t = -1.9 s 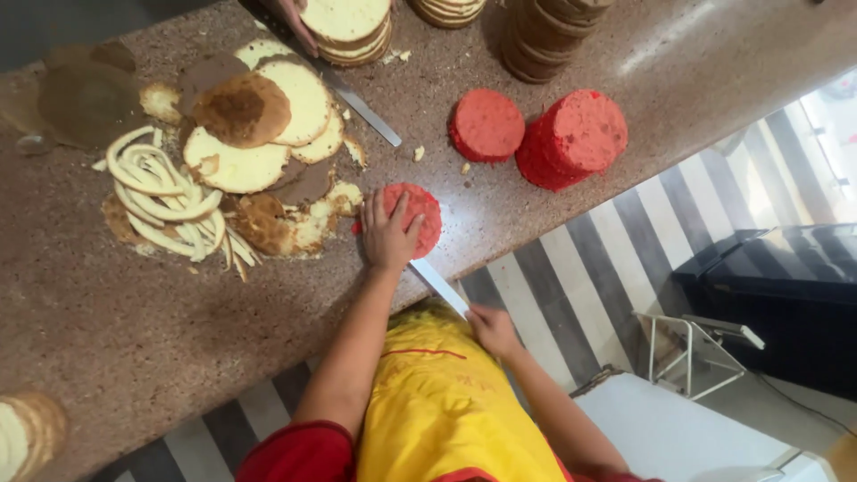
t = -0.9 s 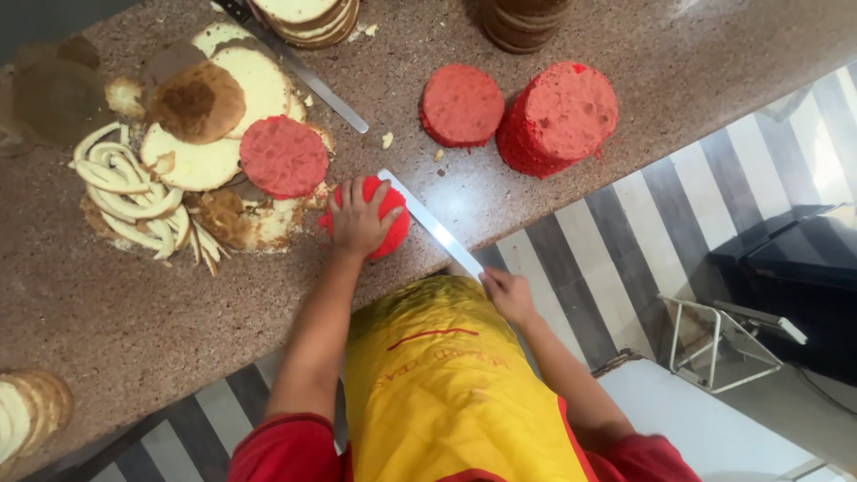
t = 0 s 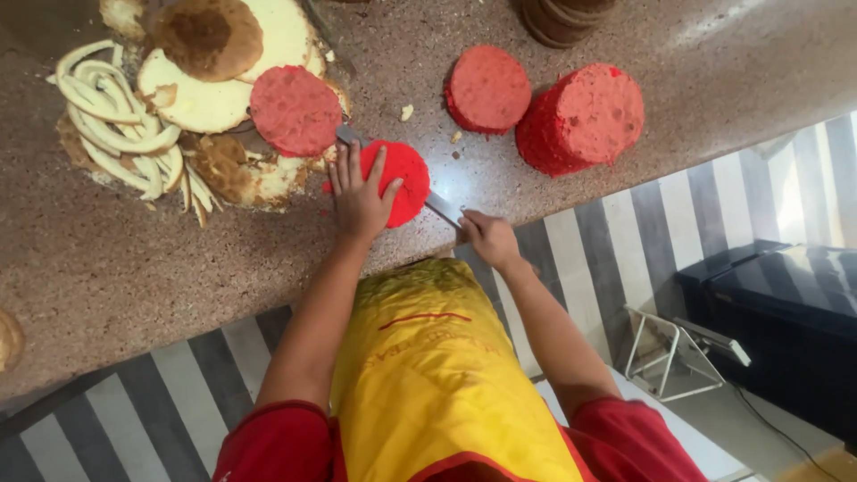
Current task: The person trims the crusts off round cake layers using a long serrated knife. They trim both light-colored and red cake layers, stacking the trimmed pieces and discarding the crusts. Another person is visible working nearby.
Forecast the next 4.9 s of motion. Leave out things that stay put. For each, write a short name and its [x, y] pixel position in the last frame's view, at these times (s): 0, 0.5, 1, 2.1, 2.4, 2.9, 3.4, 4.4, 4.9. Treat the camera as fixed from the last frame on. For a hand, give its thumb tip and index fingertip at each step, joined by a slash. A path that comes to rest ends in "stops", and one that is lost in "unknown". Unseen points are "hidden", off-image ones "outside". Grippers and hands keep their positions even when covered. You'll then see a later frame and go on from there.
long serrated knife: [437, 205] [437, 203] [420, 223] [462, 209] [448, 219] [425, 203] [455, 242] [459, 248] [507, 230]
round red cake: [388, 183] [388, 187] [388, 187] [391, 195] [390, 196] [405, 193] [408, 196] [411, 195] [403, 204]
bright red cake slice: hidden hidden hidden [288, 182] [288, 182] [288, 182] [288, 182] [298, 182] [403, 200]
left hand: [399, 185]/[381, 151] [394, 181]/[382, 151] [389, 179]/[377, 156] [420, 195]/[410, 157] [424, 184]/[406, 157] [401, 169]/[363, 153] [414, 182]/[397, 157] [292, 174]/[267, 157] [358, 193]/[375, 186]
right hand: [462, 224]/[462, 218] [471, 220]/[472, 213] [445, 243]/[443, 235] [495, 240]/[495, 233] [476, 252]/[474, 247] [450, 219]/[447, 219] [484, 261]/[484, 257] [501, 285]/[500, 284] [535, 279]/[528, 282]

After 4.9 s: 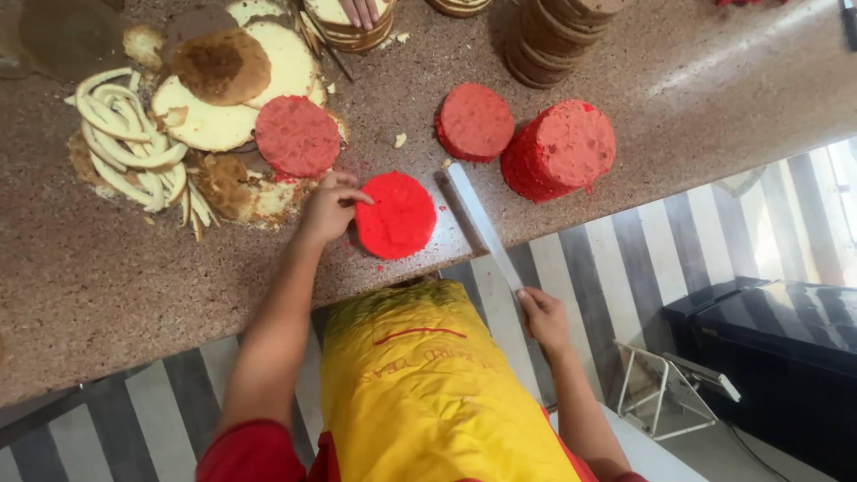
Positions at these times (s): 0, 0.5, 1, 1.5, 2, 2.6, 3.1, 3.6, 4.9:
long serrated knife: [494, 246] [474, 257] [463, 267] [464, 248] [313, 284] [387, 253] [505, 257] [486, 229] [460, 268]
round red cake: [395, 218] [394, 214] [401, 214] [406, 227] [83, 296] [33, 327] [38, 347] stops
round red cake: [474, 122] [474, 122] [474, 122] [474, 122] [474, 122] [474, 122] [448, 152] [397, 203] [410, 214]
left hand: [353, 207]/[369, 200] [372, 209]/[361, 192] [388, 199]/[371, 190] [398, 218]/[384, 190] [64, 331]/[70, 301] [51, 345]/[43, 349] [435, 146]/[400, 135] [391, 206]/[352, 194] [440, 238]/[424, 196]
right hand: [521, 294]/[514, 297] [500, 305]/[495, 306] [491, 312]/[483, 308] [488, 297]/[486, 296] [375, 286]/[356, 277] [427, 270]/[419, 255] [511, 293]/[507, 280] [509, 263]/[503, 254] [482, 287]/[480, 287]

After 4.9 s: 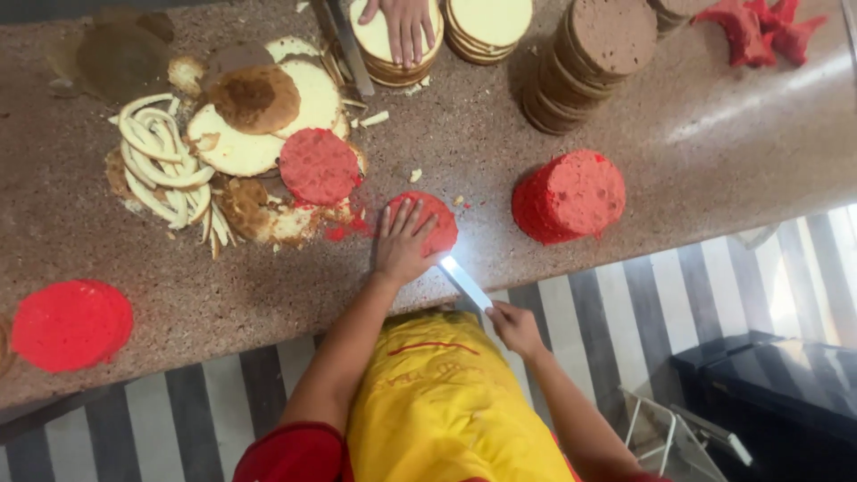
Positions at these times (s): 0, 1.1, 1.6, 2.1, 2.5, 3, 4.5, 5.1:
long serrated knife: [463, 283] [483, 248] [475, 257] [479, 257] [469, 276] [424, 285] [473, 260] [447, 281]
round red cake: [419, 226] [426, 230] [427, 228] [431, 220] [427, 219] [430, 223] [448, 232] [443, 230]
left hand: [446, 251]/[434, 211] [439, 224]/[441, 187] [442, 218]/[429, 191] [434, 226]/[430, 197] [438, 216]/[428, 191] [445, 221]/[424, 184] [449, 227]/[441, 200] [451, 221]/[440, 198]
right hand: [484, 303]/[482, 302] [510, 285]/[512, 281] [500, 292]/[498, 300] [503, 279]/[501, 272] [489, 298]/[487, 294] [446, 300]/[445, 291] [489, 274]/[487, 267] [472, 302]/[473, 302]

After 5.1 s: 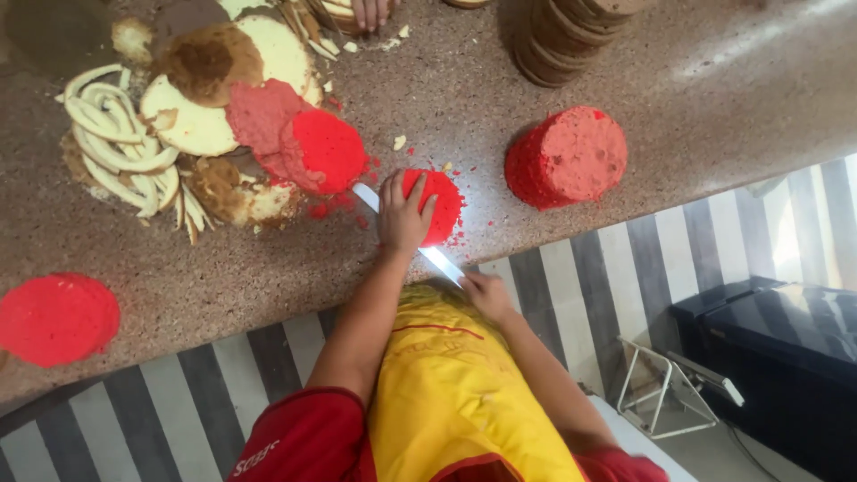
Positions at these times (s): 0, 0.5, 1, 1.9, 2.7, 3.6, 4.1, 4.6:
long serrated knife: [435, 258] [427, 261] [516, 241] [497, 277] [447, 245] [451, 251] [492, 267] [483, 236]
round red cake: [424, 208] [419, 204] [419, 204] [440, 218] [14, 313] hidden hidden [26, 388]
bright red cake slice: [329, 150] [325, 145] [413, 190] hidden hidden hidden hidden hidden
round red cake: [581, 154] [581, 154] [581, 154] [581, 154] [581, 154] [581, 154] [570, 190] [419, 230]
left hand: [434, 197]/[422, 172] [317, 137]/[287, 88] [416, 212]/[432, 199] [427, 207]/[409, 186] [29, 325]/[19, 307] [357, 213]/[361, 202] [558, 203]/[528, 167] [420, 225]/[391, 186]
right hand: [461, 279]/[462, 279] [465, 296]/[465, 293] [532, 286]/[525, 291] [520, 304]/[510, 304] [466, 281]/[458, 278] [472, 300]/[473, 281] [518, 312]/[520, 292] [510, 276]/[507, 266]

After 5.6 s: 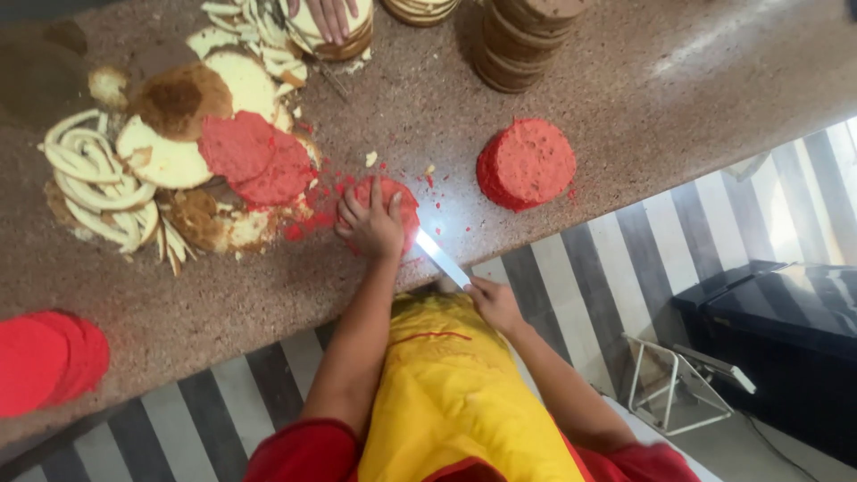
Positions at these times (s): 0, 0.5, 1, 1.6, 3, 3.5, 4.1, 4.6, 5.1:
long serrated knife: [443, 262] [439, 248] [388, 251] [428, 250] [415, 251] [396, 279] [461, 254] [425, 238] [424, 241]
round red cake: [380, 218] [383, 208] [381, 210] [378, 207] [392, 216] [392, 219] [387, 219] [393, 216] [398, 213]
bright red cake slice: hidden hidden hidden hidden hidden [390, 214] [302, 135] stops
left hand: [402, 193]/[376, 175] [403, 215]/[388, 184] [400, 211]/[380, 184] [288, 167]/[273, 152] [404, 210]/[386, 185] [386, 217]/[367, 194] [421, 214]/[410, 185] [400, 186]/[377, 178] [413, 203]/[396, 176]
right hand: [463, 279]/[458, 269] [462, 269]/[460, 259] [415, 263]/[413, 258] [459, 271]/[459, 263] [433, 265]/[436, 265] [431, 293]/[427, 283] [489, 289]/[487, 289] [448, 262]/[448, 258] [448, 258]/[449, 249]

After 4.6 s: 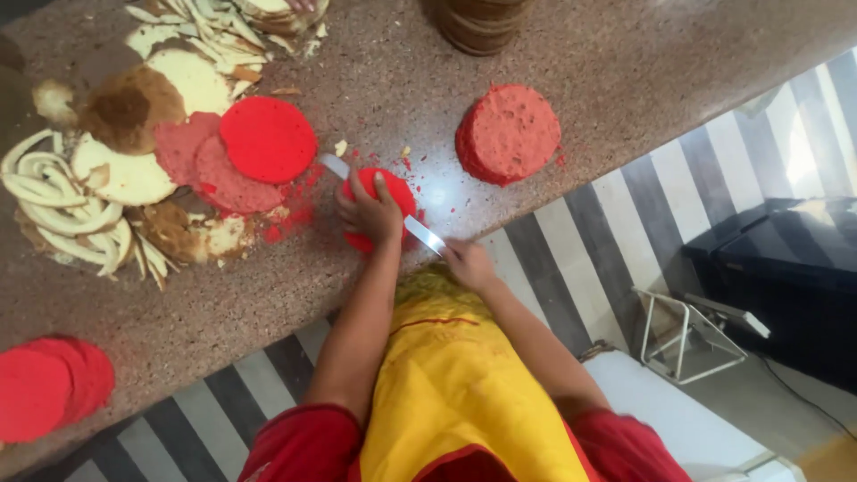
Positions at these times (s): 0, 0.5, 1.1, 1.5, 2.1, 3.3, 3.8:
long serrated knife: [415, 228] [415, 231] [427, 268] [420, 265] [483, 231] [432, 179] [396, 167]
round red cake: [379, 209] [382, 207] [385, 208] [392, 209] [386, 204] [146, 284] [38, 363]
bright red cake slice: [268, 138] [268, 138] [268, 138] [287, 139] [376, 200] hidden hidden
left hand: [382, 178]/[358, 171] [396, 196]/[374, 170] [394, 199]/[375, 174] [282, 132]/[246, 100] [403, 232]/[404, 207] [152, 298]/[154, 277] [41, 387]/[36, 390]
right hand: [441, 250]/[441, 245] [441, 245]/[441, 236] [455, 289]/[457, 282] [460, 296]/[463, 289] [503, 291]/[506, 278] [417, 213]/[432, 197] [397, 185]/[404, 165]

